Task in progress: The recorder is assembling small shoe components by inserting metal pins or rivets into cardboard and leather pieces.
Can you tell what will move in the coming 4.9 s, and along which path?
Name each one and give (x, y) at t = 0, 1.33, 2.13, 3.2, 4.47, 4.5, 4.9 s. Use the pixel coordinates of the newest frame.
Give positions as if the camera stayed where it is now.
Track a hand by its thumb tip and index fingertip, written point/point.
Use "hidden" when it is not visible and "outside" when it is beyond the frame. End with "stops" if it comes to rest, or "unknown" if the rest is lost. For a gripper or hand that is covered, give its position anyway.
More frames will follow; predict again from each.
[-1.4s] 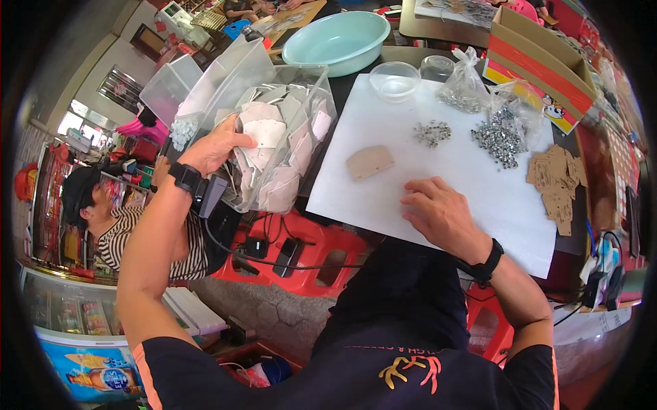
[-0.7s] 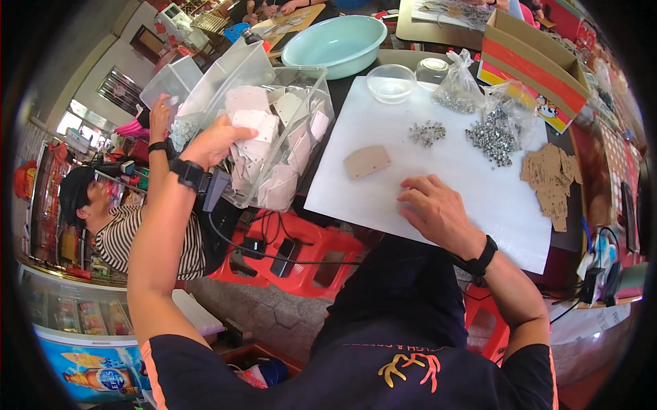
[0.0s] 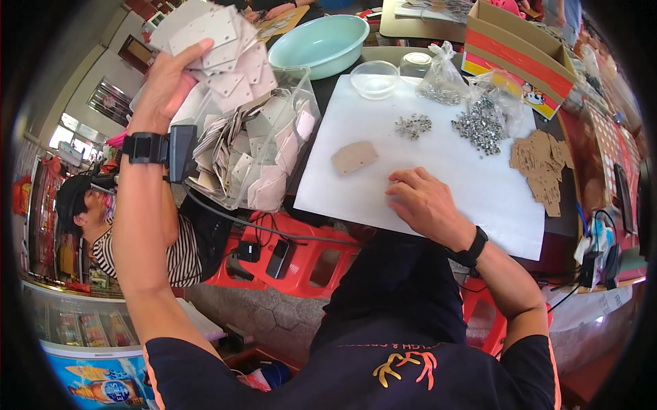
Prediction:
bunch of beige punched pieces: (221, 56) (335, 120) (341, 123) (334, 129) stops
single beige punched piece: hidden hidden (340, 84) (350, 88) (420, 169) (419, 170) (429, 174)
left hand: (206, 42)/(208, 28) (343, 110)/(317, 76) (362, 137)/(350, 104) (391, 176)/(393, 163) (406, 172)/(407, 146) (408, 173)/(411, 151) (425, 174)/(434, 163)

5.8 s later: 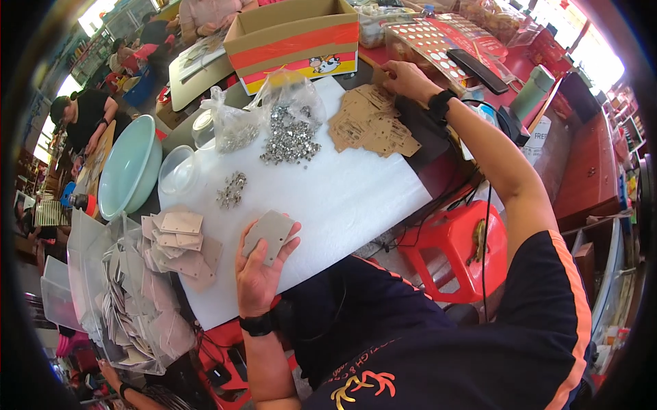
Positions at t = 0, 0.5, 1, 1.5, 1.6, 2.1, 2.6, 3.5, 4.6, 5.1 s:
single beige punched piece: (268, 236) (262, 233) (270, 240) (277, 243) (278, 244) (276, 253) (276, 246) (290, 242) stops
brown printed leather label: (381, 78) (363, 96) (297, 195) (272, 212) (272, 230) (280, 244) (280, 236) (293, 239) (283, 234) (284, 235)
left hand: (263, 242)/(263, 216) (255, 236)/(260, 213) (237, 231)/(270, 210) (245, 230)/(277, 211) (246, 230)/(277, 210) (250, 231)/(278, 211) (249, 234)/(266, 210) (268, 226)/(276, 212) (258, 231)/(267, 219) (261, 231)/(268, 223)
right hand: (386, 82)/(385, 69) (373, 90)/(366, 93) (305, 188)/(302, 185) (294, 202)/(286, 196) (295, 220)/(288, 215) (310, 244)/(300, 242) (294, 219)/(314, 227) (310, 242)/(317, 241) (302, 223)/(314, 230) (304, 211)/(310, 225)

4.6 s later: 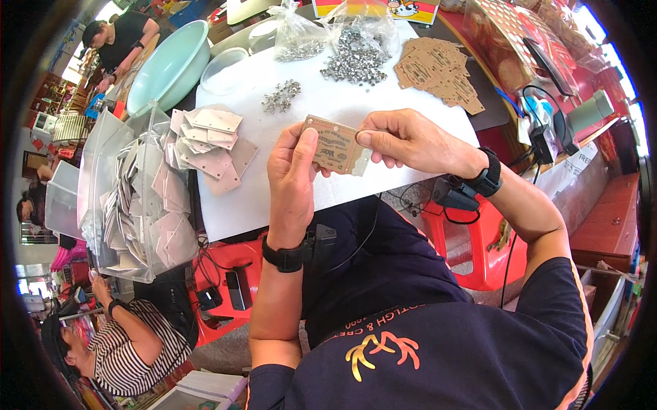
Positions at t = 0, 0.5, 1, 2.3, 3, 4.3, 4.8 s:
single beige punched piece: (339, 148) (340, 147) (339, 146) (332, 150) (329, 138) (344, 147) (331, 147)
brown printed leather label: (334, 145) (335, 145) (334, 145) hidden hidden (308, 154) (315, 146)
left hand: (307, 134)/(320, 126) (311, 134)/(320, 130) (311, 136)/(320, 131) (313, 140)/(322, 130) (298, 146)/(316, 128) (294, 151)/(301, 145) (297, 150)/(300, 138)
right hand: (360, 136)/(367, 151) (365, 124)/(365, 144) (365, 132)/(360, 140) (337, 125)/(338, 112) (371, 127)/(355, 108) (383, 163)/(384, 152) (371, 181)/(370, 172)

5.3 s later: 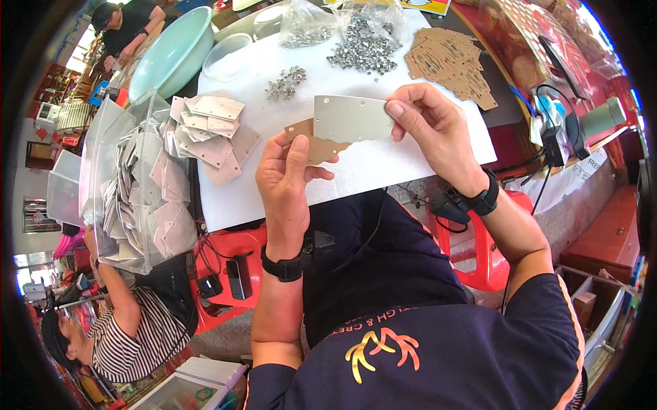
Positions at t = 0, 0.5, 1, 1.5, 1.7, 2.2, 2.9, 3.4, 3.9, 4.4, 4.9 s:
single beige punched piece: (353, 119) (349, 136) (343, 143) (336, 146) (340, 146) (349, 160) (334, 123) (365, 177) (326, 128) (342, 142) (347, 144)
brown printed leather label: (317, 141) (322, 149) hidden hidden hidden hidden hidden (364, 174) (328, 123) (350, 135) (369, 134)
left hand: (300, 137)/(308, 127) (307, 136)/(327, 129) (312, 141)/(326, 132) (305, 142)/(322, 134) (308, 140)/(324, 133) (320, 140)/(333, 139) (328, 147)/(329, 139) (322, 154)/(335, 139) (319, 146)/(329, 132) (328, 140)/(344, 128) (327, 139)/(348, 123)
right hand: (394, 106)/(392, 103) (380, 114)/(376, 114) (374, 120)/(372, 121) (368, 125)/(367, 128) (366, 126)/(364, 134) (356, 139)/(361, 142) (360, 114)/(350, 118) (362, 141)/(362, 172) (354, 109)/(348, 135) (370, 99)/(358, 117) (382, 101)/(355, 116)

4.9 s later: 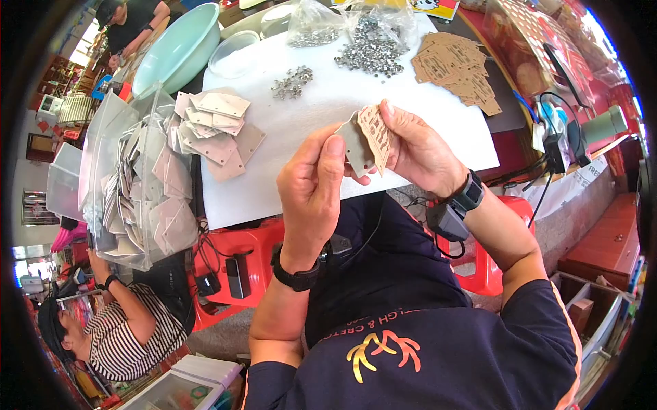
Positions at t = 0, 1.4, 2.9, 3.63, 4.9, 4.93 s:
single beige punched piece: (354, 146) (339, 145) (340, 135) (337, 134) (299, 159) (299, 159)
brown printed leather label: (375, 136) (360, 133) (354, 135) (351, 134) (306, 154) (308, 154)
left hand: (335, 140)/(355, 125) (318, 140)/(336, 128) (322, 131)/(346, 122) (332, 131)/(339, 117) (284, 156)/(298, 148) (285, 156)/(299, 148)
right hand: (389, 103)/(362, 117) (383, 103)/(357, 105) (383, 112)/(354, 129) (379, 112)/(351, 129) (297, 106)/(307, 104) (295, 102)/(303, 100)

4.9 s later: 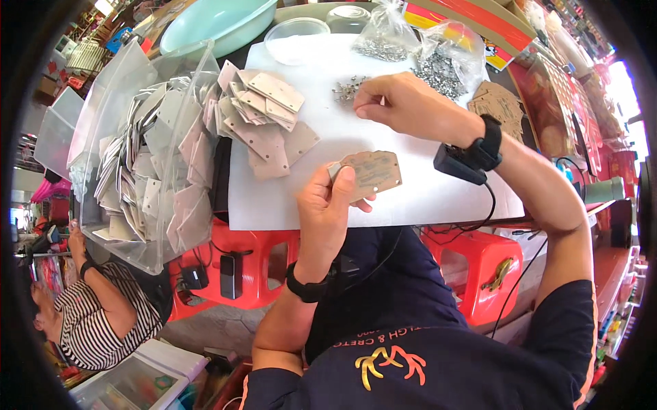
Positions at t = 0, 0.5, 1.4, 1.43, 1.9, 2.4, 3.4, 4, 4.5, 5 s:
single beige punched piece: (359, 176) (362, 179) (362, 179) (362, 179) (362, 180) (364, 173) (401, 176) (413, 181) (431, 203) (436, 205)
brown printed leather label: (370, 173) (372, 176) (371, 177) (371, 178) (372, 177) (374, 173) (414, 177) (425, 184) (442, 209) (445, 211)
small metal rivet: hidden hidden hidden hidden hidden hidden hidden (410, 147) (433, 176) (442, 181)
left hand: (347, 169)/(360, 164) (348, 173)/(363, 166) (349, 173)/(364, 166) (349, 173)/(364, 166) (349, 172)/(363, 166) (353, 169)/(365, 162) (394, 166)/(404, 160) (407, 174)/(415, 167) (429, 192)/(428, 190) (434, 195)/(431, 193)
right hand: (363, 114)/(368, 114) (336, 102)/(335, 100) (337, 84)/(340, 83) (338, 85)/(341, 84) (356, 86)/(362, 84) (422, 141)/(424, 139) (418, 138)/(417, 132) (419, 147)/(419, 142) (441, 183)/(437, 182) (449, 186)/(444, 187)

